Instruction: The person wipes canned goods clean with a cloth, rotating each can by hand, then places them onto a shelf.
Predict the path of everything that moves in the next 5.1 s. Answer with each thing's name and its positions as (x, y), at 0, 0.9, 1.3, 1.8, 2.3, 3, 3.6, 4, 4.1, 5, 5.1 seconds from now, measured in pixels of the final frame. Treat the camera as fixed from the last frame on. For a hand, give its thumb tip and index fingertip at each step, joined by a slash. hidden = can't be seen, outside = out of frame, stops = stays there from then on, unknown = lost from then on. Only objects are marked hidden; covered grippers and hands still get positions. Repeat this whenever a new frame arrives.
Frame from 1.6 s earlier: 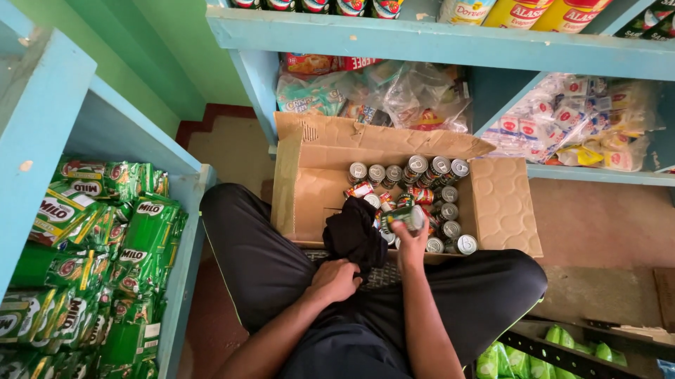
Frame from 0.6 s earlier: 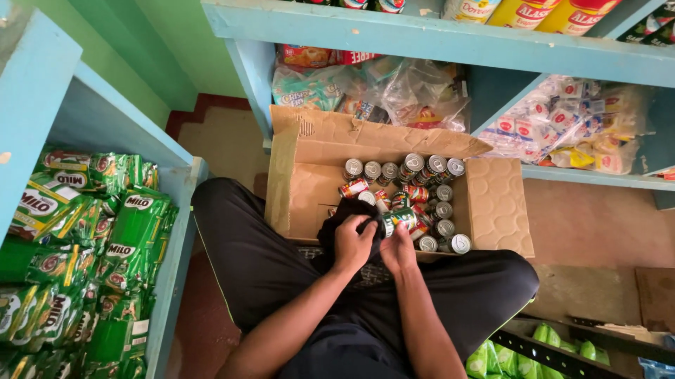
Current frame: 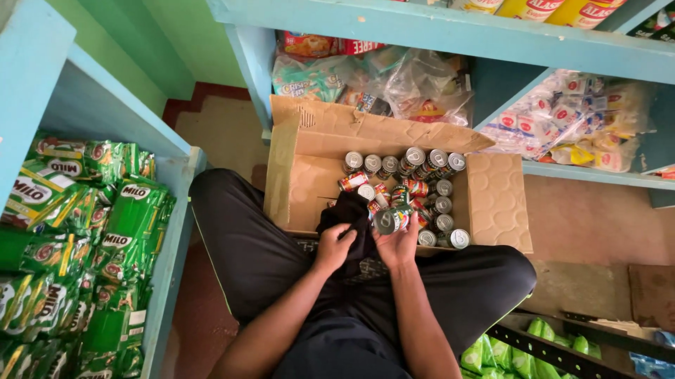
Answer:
green sardine can: (393, 219) (375, 224) (372, 229) (368, 229) (365, 233) (374, 234) stops
left hand: (356, 228)/(353, 223) (343, 217)/(344, 211) (364, 236)/(367, 226) (359, 232)/(360, 220) (352, 244)/(355, 239) (369, 242)/(367, 231) (370, 239)/(355, 224) (365, 233)/(352, 223) (365, 233)/(353, 223) (371, 240)/(357, 226) (369, 235)/(357, 224)
right hand: (417, 212)/(394, 206) (360, 234)/(371, 212) (364, 232)/(369, 211) (362, 235)/(365, 214) (363, 238)/(361, 220) stops

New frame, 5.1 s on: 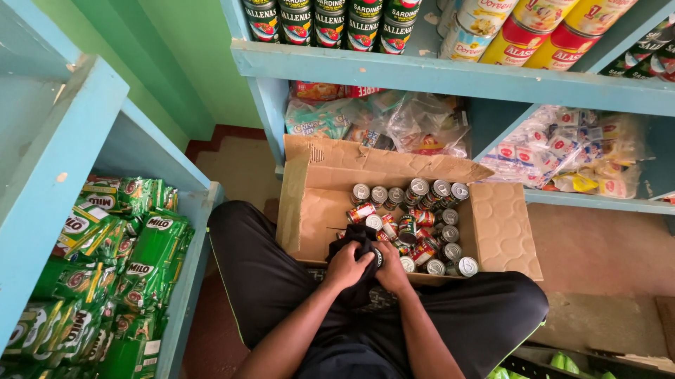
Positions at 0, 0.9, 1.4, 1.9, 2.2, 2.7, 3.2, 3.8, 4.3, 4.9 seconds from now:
left hand: (374, 256)/(362, 246) (371, 258)/(362, 247) (373, 265)/(362, 250) (372, 265)/(361, 249) (370, 262)/(360, 248) (372, 266)/(360, 250) (374, 263)/(359, 247) (365, 249)/(354, 243) (376, 265)/(373, 252) (371, 268)/(379, 263)

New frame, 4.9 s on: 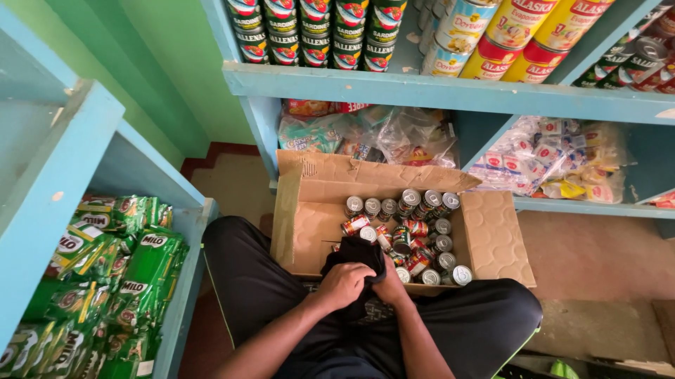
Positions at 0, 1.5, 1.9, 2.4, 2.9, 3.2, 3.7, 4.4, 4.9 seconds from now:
black cloth: (356, 256) (335, 278) (336, 277) (346, 280) (351, 277) (348, 279) (343, 272) (361, 269) (331, 263)
green sardine can: hidden (367, 269) (368, 265) (365, 270) (363, 273) (363, 272) (365, 271) (394, 263) (396, 259)
left hand: (365, 280)/(372, 274) (359, 265)/(353, 259) (356, 257)/(352, 250) (355, 263)/(352, 257) (351, 268)/(351, 261) (350, 270)/(349, 262) (355, 279)/(352, 268) (382, 323)/(384, 313) (386, 271)/(383, 260)
right hand: (369, 276)/(367, 259) (374, 278)/(365, 255) (364, 280)/(365, 251) (361, 284)/(361, 254) (359, 286)/(358, 256) (360, 285)/(358, 258) (364, 280)/(362, 257) (412, 247)/(392, 243) (384, 255)/(367, 256)

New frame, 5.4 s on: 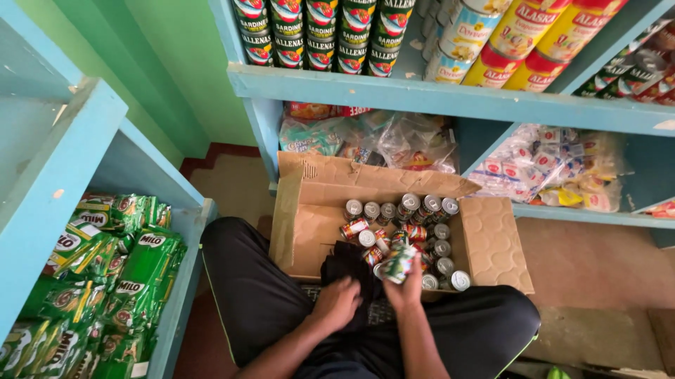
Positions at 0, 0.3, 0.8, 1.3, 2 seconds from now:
green sardine can: (399, 263) (385, 259) (368, 270) (360, 273) (353, 236)
left hand: (361, 297)/(357, 289) (358, 310)/(355, 307) (357, 264)/(358, 255) (362, 274)/(361, 255) (348, 252)/(346, 247)
right hand: (419, 253)/(397, 245) (407, 252)/(384, 247) (377, 261)/(370, 247) (369, 264)/(362, 253) (370, 264)/(358, 261)

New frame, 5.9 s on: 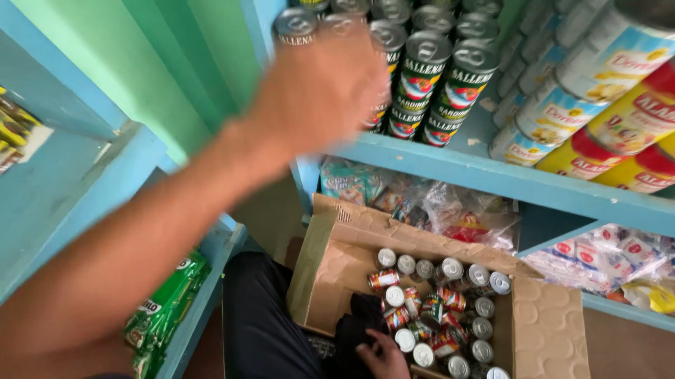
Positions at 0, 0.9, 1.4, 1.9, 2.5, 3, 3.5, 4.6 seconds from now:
black cloth: (359, 328) (378, 350) (379, 350) (379, 340) (378, 337) (378, 321) (393, 342) (403, 337)
green sardine can: (431, 310) (431, 310) (431, 310) (431, 310) (435, 300) (440, 315) hidden (418, 350)
left hand: (376, 86)/(361, 80) (365, 359)/(369, 357) (370, 354)/(369, 350) (369, 345)/(370, 344) (370, 339)/(372, 342) (369, 299)/(375, 301) outside/(456, 358) (408, 353)/(411, 319)

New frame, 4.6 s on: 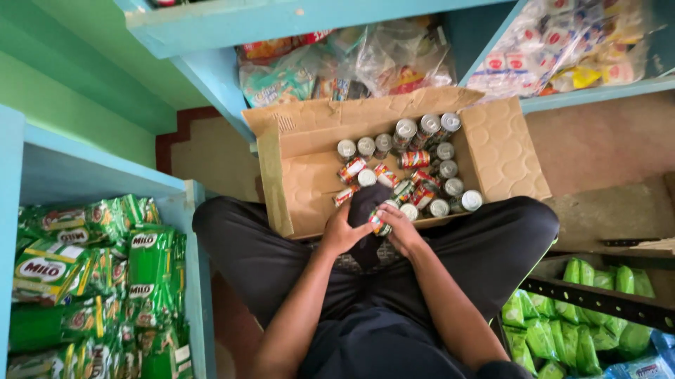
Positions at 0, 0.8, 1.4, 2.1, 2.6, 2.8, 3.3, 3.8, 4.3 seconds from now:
black cloth: (367, 213) (357, 209) (345, 204) stops
green sardine can: (384, 218) (371, 226) (362, 219) (359, 220) (359, 220) (358, 222) (360, 221) (360, 223) (363, 228)
left hand: (374, 222)/(367, 195) (357, 210)/(353, 202) (346, 204)/(345, 200) (343, 204)/(342, 198) (342, 204)/(343, 197) (341, 204)/(342, 196) (343, 205)/(342, 197) (345, 206)/(344, 199) (347, 209)/(343, 200)
right hand: (378, 213)/(373, 208) (379, 220)/(374, 220) (381, 212)/(373, 217) (366, 232)/(371, 210) (369, 232)/(369, 215) (369, 226)/(375, 203) (369, 228)/(375, 204) (373, 221)/(373, 208) (357, 241)/(363, 211)

